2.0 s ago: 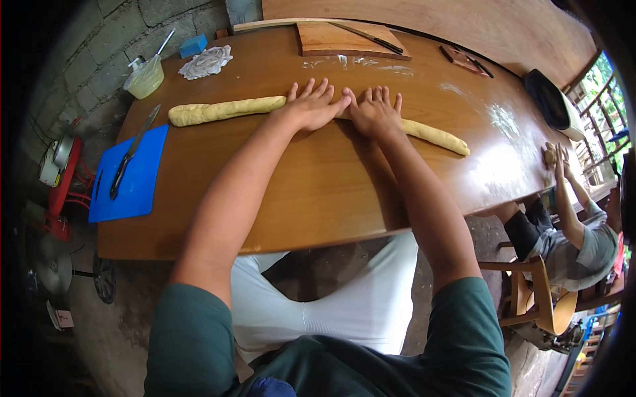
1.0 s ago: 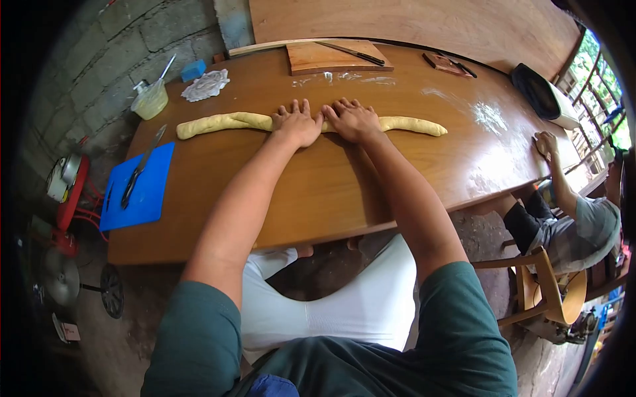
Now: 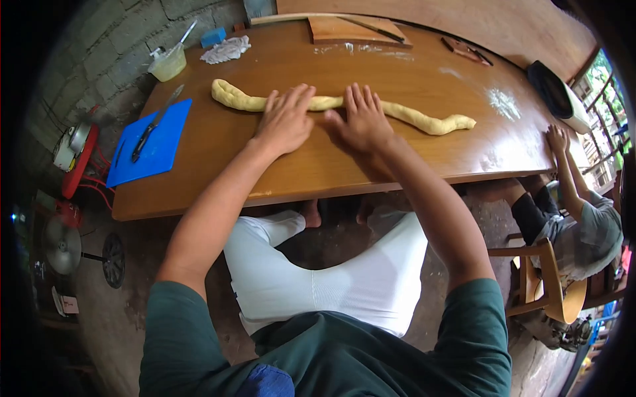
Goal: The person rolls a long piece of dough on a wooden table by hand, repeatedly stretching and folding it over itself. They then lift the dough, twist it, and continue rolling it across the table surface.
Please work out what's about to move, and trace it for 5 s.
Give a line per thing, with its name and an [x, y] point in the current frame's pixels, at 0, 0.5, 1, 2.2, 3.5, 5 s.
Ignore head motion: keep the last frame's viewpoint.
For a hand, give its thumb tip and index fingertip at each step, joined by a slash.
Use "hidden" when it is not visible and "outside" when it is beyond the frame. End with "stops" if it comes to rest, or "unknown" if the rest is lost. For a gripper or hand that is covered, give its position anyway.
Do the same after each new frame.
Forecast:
long yellow dough rope: [330, 102] [333, 80] [339, 77] [347, 108] [339, 76] [332, 97]
left hand: [304, 114]/[305, 88] [328, 56]/[313, 44] [326, 54]/[318, 47] [281, 110]/[283, 89] [331, 58]/[318, 42] [317, 90]/[314, 77]
right hand: [330, 115]/[349, 90] [332, 56]/[351, 45] [338, 49]/[348, 45] [498, 116]/[518, 114] [342, 56]/[351, 52] [325, 79]/[347, 72]

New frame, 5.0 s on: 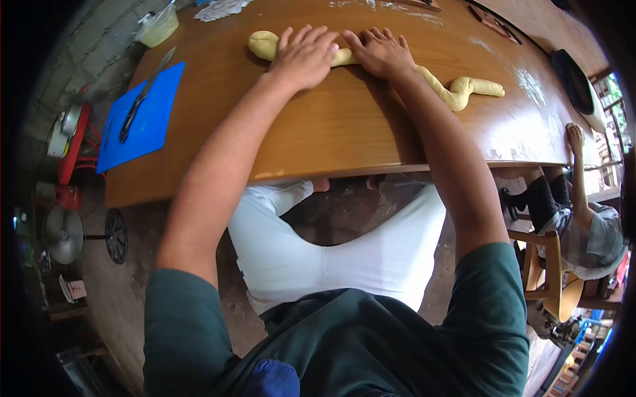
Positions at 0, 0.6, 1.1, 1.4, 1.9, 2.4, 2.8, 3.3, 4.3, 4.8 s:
long yellow dough rope: [352, 57] [372, 46] [385, 66] [396, 91] [405, 76] [393, 56] [392, 52] [403, 66] [392, 79] [379, 61]
left hand: [335, 48]/[330, 32] [344, 15]/[335, 6] [339, 59]/[311, 55] [305, 111]/[288, 95] [308, 62]/[297, 61] [313, 11]/[304, 14] [313, 17]/[309, 14] [307, 62]/[296, 46] [294, 97]/[289, 61] [292, 8]/outside
right hand: [345, 36]/[369, 29] [357, 5]/[368, 9] [350, 50]/[360, 49] [362, 106]/[371, 87] [327, 72]/[348, 50] [344, 6]/[355, 11] [342, 10]/[352, 12] [343, 46]/[344, 42] [295, 63]/[324, 39] [315, 1]/[333, 1]

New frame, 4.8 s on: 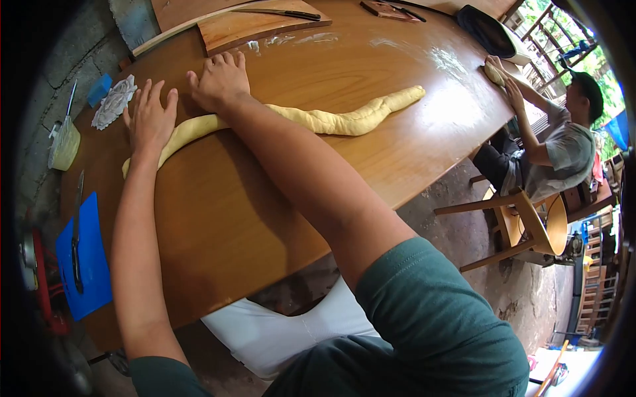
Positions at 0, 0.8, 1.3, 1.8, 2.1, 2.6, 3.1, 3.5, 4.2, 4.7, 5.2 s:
long yellow dough rope: [280, 114] [274, 139] [251, 199] [246, 181] [264, 185] [242, 111] [232, 89] [237, 116] [234, 225] outside [239, 174]
left hand: [171, 93]/[157, 82] [187, 177]/[171, 156] [169, 260]/[153, 243] [132, 252]/[123, 241] [171, 241]/[149, 207] [146, 115]/[135, 109] [145, 99]/[132, 93] [158, 174]/[147, 158] [86, 288]/[87, 280] unknown
right hand: [191, 76]/[212, 63] [197, 171]/[204, 149] [266, 191]/[287, 167] [306, 133]/[317, 123] [198, 254]/[192, 205] [150, 110]/[176, 76] [154, 85]/[162, 77] [168, 162]/[177, 137] [424, 142]/[430, 127] outside [386, 128]/[388, 101]

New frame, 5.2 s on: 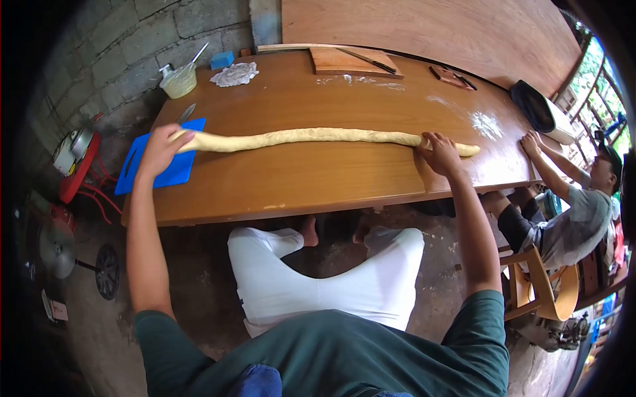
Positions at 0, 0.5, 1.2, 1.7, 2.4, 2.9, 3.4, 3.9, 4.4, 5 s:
long yellow dough rope: [328, 134] [350, 175] [348, 140] [348, 126] [340, 111] [350, 129] [333, 139] [328, 123] [305, 111] [328, 116]
left hand: [193, 134]/[187, 139] [275, 86]/[252, 89] [270, 155]/[268, 136] [278, 96]/[266, 90] [268, 98]/[260, 88] [237, 150]/[238, 142] [259, 164]/[256, 136] [253, 123]/[247, 113] [233, 92]/[223, 84] [234, 119]/[230, 106]
right hand: [419, 148]/[424, 132] [314, 160]/[317, 148] [277, 154]/[286, 135] [280, 96]/[302, 84] [288, 89]/[303, 81] [320, 144]/[325, 134] [281, 169]/[281, 147] [269, 116]/[290, 106] [280, 79]/[294, 76] [283, 99]/[300, 93]

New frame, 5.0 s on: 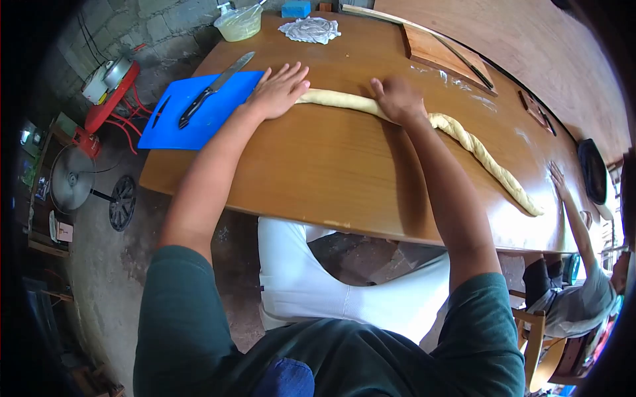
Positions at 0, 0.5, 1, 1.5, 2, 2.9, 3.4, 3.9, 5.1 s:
long yellow dough rope: [422, 119] [429, 165] [420, 138] [420, 109] [422, 110] [428, 162] [442, 185] [426, 158] [447, 153]
left hand: [306, 86]/[303, 68] [283, 156]/[288, 119] [338, 110]/[333, 86] [333, 48]/[319, 33] [324, 59]/[315, 46] [319, 149]/[321, 125] [294, 137]/[300, 121] [419, 175]/[414, 140] [416, 136]/[416, 119]
right hand: [376, 81]/[393, 78] [385, 170]/[402, 142] [345, 109]/[376, 96] [364, 52]/[385, 51] [370, 61]/[385, 64] [445, 157]/[462, 128] [483, 204]/[487, 193] [419, 171]/[441, 147] [425, 154]/[428, 136]

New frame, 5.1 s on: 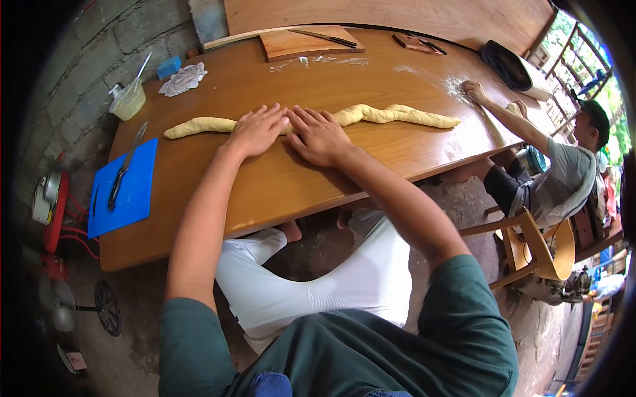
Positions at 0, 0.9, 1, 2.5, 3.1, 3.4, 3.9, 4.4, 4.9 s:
long yellow dough rope: [316, 121] [323, 144] [332, 131] [327, 132] [309, 136] [295, 106] [278, 102] [276, 106] [275, 129]
left hand: [281, 123]/[280, 109] [335, 172]/[327, 143] [337, 145]/[323, 122] [284, 151]/[269, 142] [252, 138]/[241, 134] [208, 83]/[197, 83] [204, 138]/[184, 128] [185, 149]/[172, 136] [313, 165]/[308, 152]
right hand: [291, 133]/[292, 117] [338, 158]/[341, 133] [335, 139]/[342, 117] [401, 133]/[406, 108] [402, 145]/[417, 133] [397, 140]/[404, 120] [389, 129]/[407, 126] [355, 157]/[365, 152] [409, 155]/[415, 137]

